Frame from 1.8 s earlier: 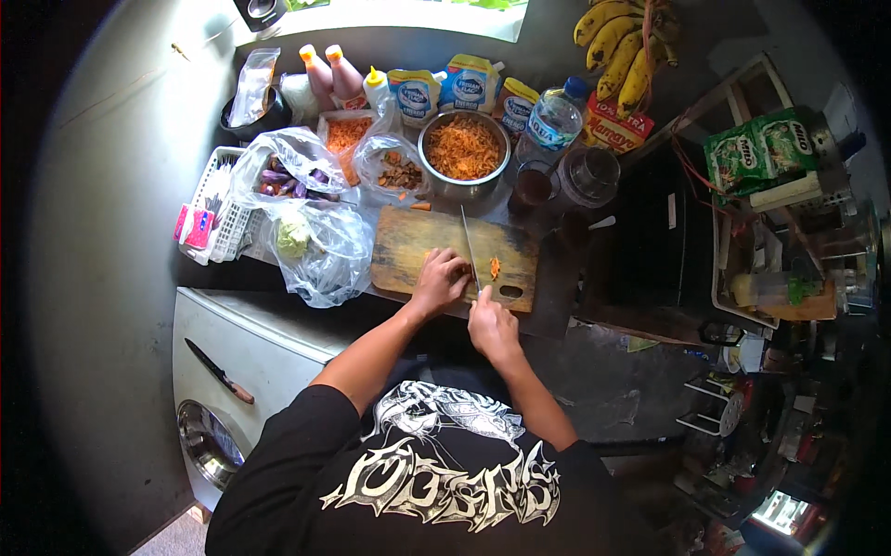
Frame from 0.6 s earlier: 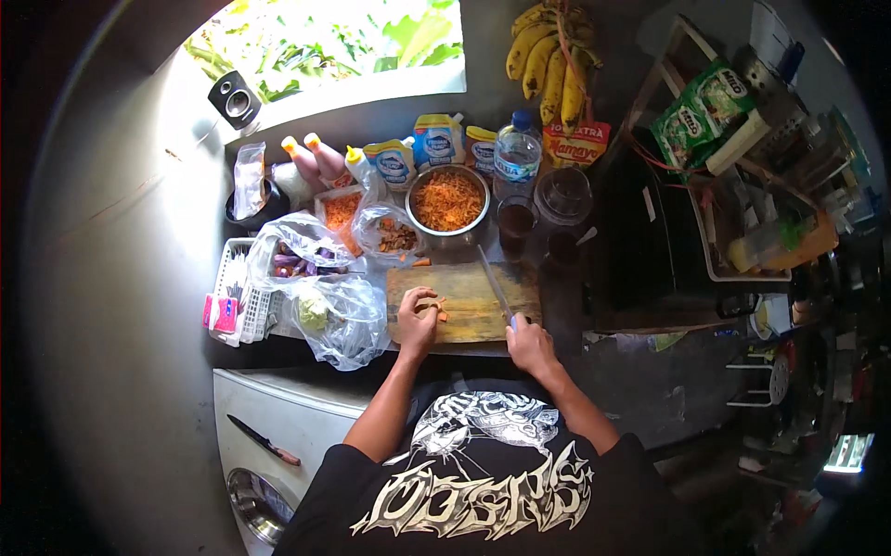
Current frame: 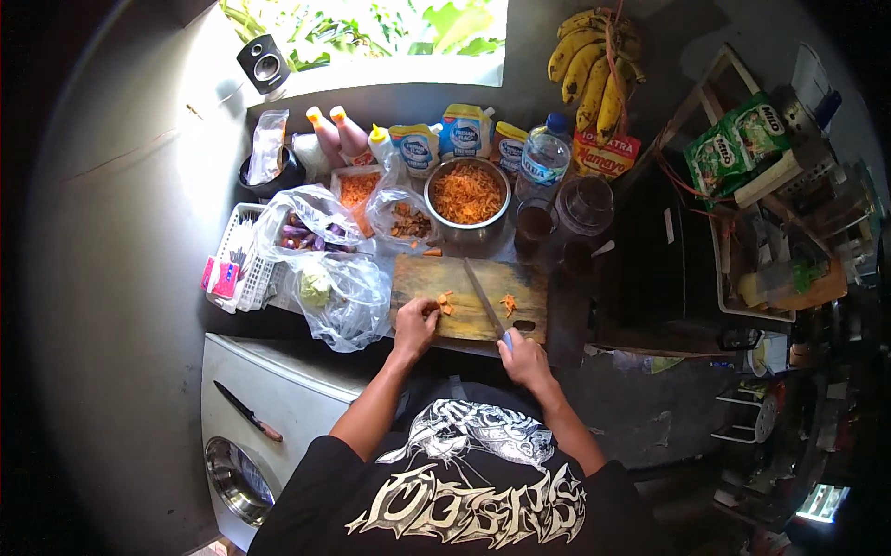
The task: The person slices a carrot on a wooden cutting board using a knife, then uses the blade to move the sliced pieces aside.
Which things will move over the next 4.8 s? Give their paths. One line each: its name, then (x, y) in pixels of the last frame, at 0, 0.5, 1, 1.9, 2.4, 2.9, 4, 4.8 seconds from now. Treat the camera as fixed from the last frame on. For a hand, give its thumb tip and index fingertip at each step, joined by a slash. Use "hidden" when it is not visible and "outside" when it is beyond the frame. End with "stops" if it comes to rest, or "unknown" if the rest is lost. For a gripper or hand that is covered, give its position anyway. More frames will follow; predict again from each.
kitchen knife with light blue handle: (489, 306) (495, 289) (490, 291) (485, 291) (483, 285) (481, 286) (502, 297) (487, 294)
bunch of flat carrot slices: (444, 303) (483, 302) (485, 303) (484, 303) (482, 301) (466, 300) (443, 296) (443, 296)
left hand: (439, 311)/(436, 307) (486, 308)/(485, 303) (485, 309)/(484, 301) (484, 310)/(482, 302) (482, 309)/(480, 302) (465, 308)/(468, 299) (487, 316)/(487, 309) (487, 314)/(487, 308)
right hand: (500, 343)/(510, 339) (497, 327)/(506, 329) (491, 336)/(502, 336) (489, 330)/(500, 329) (488, 328)/(499, 326) (484, 326)/(495, 326) (506, 334)/(516, 333) (499, 336)/(507, 335)

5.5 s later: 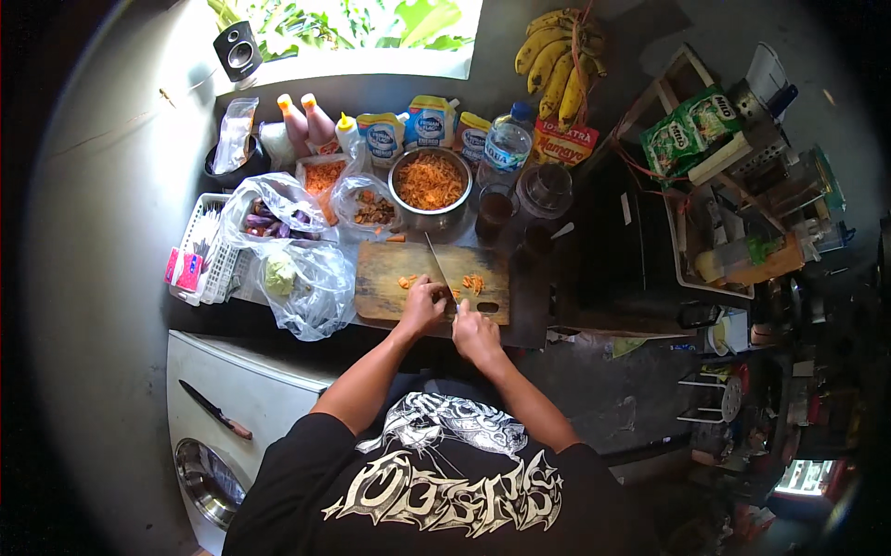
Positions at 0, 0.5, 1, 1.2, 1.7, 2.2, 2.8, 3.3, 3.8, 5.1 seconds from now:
kitchen knife with light blue handle: (444, 278) (440, 274) (463, 277) (469, 277) (475, 285) (461, 288) (456, 291) (448, 291) (446, 284) (440, 285)
bunch of flat carrot slices: (408, 282) (408, 282) (408, 282) (405, 282) (405, 281) (433, 294) (442, 299) stops
left hand: (444, 299)/(446, 291) (431, 312)/(435, 303) (419, 318)/(422, 312) (404, 304)/(403, 291) (404, 288)/(402, 279) (434, 299)/(431, 293) (439, 303)/(440, 297) (441, 307)/(435, 304) stops
right hand: (458, 316)/(467, 312) (450, 313)/(460, 311) (470, 315)/(478, 314) (473, 315)/(481, 314) (477, 316)/(485, 312) (467, 324)/(476, 322) (459, 325)/(467, 324) (451, 329)/(462, 328) (455, 324)/(463, 321) (451, 321)/(461, 317)

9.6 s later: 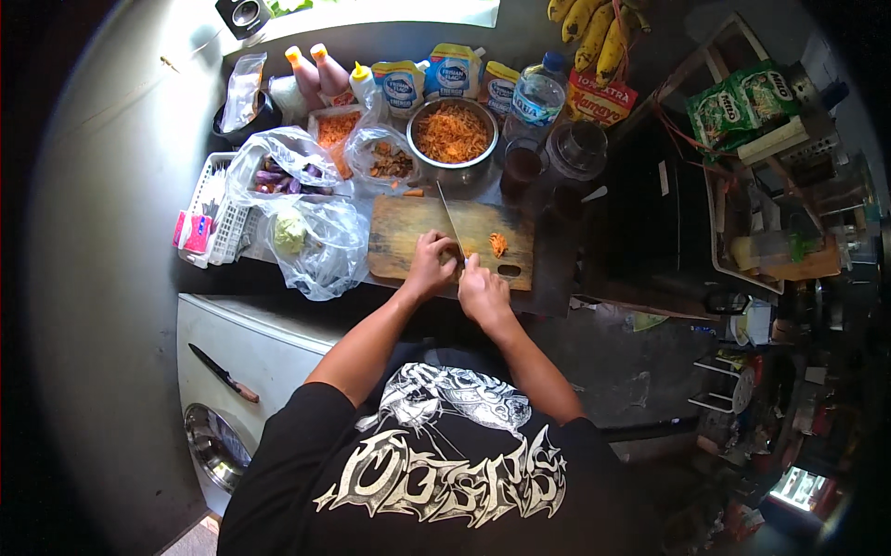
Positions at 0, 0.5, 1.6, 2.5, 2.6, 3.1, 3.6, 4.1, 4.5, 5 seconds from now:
kitchen knife with light blue handle: (455, 232) (453, 240) (453, 246) (472, 241) (470, 243) (456, 243) (457, 237) (495, 238) (478, 235) (461, 239)
bunch of flat carrot slices: (458, 254) (453, 256) (431, 261) (457, 251) (459, 253) (456, 251) hidden hidden hidden hidden
left hand: (453, 258)/(453, 248) (453, 259)/(452, 250) (433, 266)/(431, 260) (455, 256)/(457, 253) (458, 257)/(457, 253) (454, 261)/(452, 253) (446, 261)/(444, 258) (446, 264)/(444, 257) (472, 278)/(486, 252) (474, 277)/(481, 254)
right hand: (467, 277)/(475, 271) (466, 282)/(475, 275) (463, 284)/(475, 283) (480, 279)/(491, 278) (476, 281)/(487, 279) (468, 284)/(480, 280) (465, 279)/(478, 278) (497, 280)/(507, 278) (494, 283)/(504, 277) (482, 294)/(491, 281)

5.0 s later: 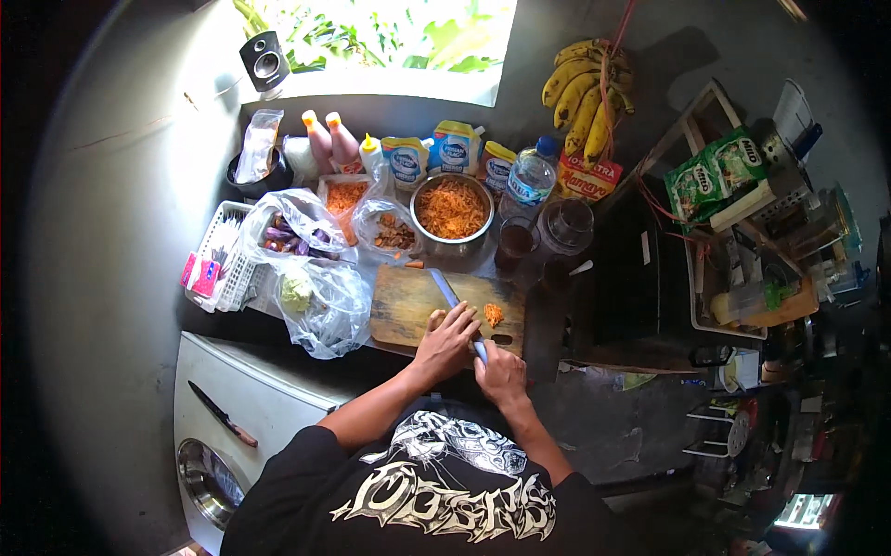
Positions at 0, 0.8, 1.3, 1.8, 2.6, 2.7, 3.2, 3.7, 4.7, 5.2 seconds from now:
kitchen knife with light blue handle: (458, 309) (473, 311) (508, 310) (478, 319) (469, 312) (461, 315) (441, 305) (442, 310) (441, 302) (434, 307)
carrot chunk: (415, 264) (415, 264) (415, 264) (414, 263) (441, 312) stops
left hand: (469, 344)/(476, 324) (423, 342)/(427, 309) (410, 278)/(410, 256) (416, 265)/(413, 258) (437, 319)/(436, 309) (437, 325)/(435, 316) stops
right hand: (476, 360)/(485, 348) (484, 350)/(492, 340) (502, 319)/(509, 309) (488, 352)/(494, 343) (475, 347)/(482, 342) (466, 348)/(473, 347) (446, 345)/(458, 341) (453, 352)/(458, 346) (449, 341)/(455, 335) (443, 353)/(449, 344)

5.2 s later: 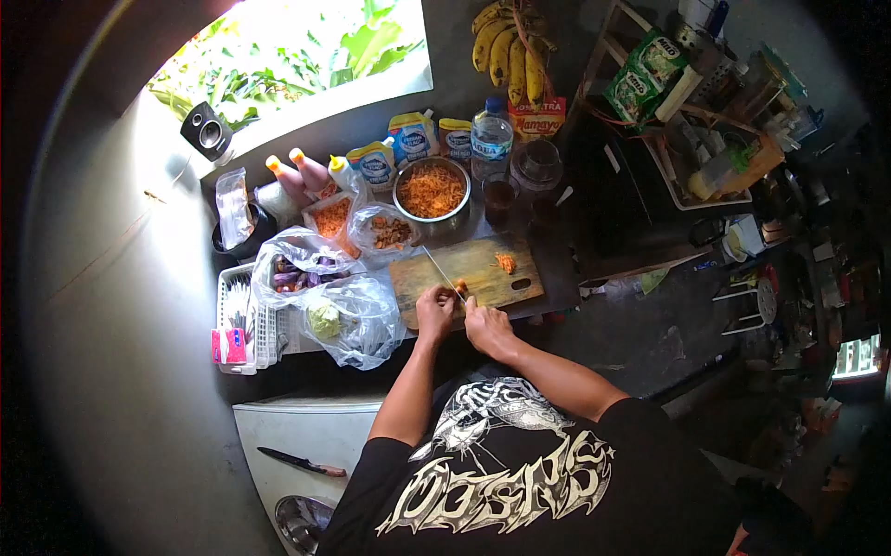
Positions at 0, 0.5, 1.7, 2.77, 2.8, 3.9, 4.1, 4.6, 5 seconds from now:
kitchen knife with light blue handle: (450, 282) (450, 285) (440, 276) (475, 278) (475, 278) (466, 281) stops
carrot chunk: (458, 289) (458, 291) (438, 287) (427, 281) stops
right hand: (475, 318)/(476, 309) (473, 321)/(475, 304) (457, 305)/(463, 297) (487, 306)/(494, 301) (486, 307)/(494, 302) (486, 312)/(489, 304) (487, 313)/(489, 307) (484, 315)/(487, 309) (483, 307)/(485, 301)

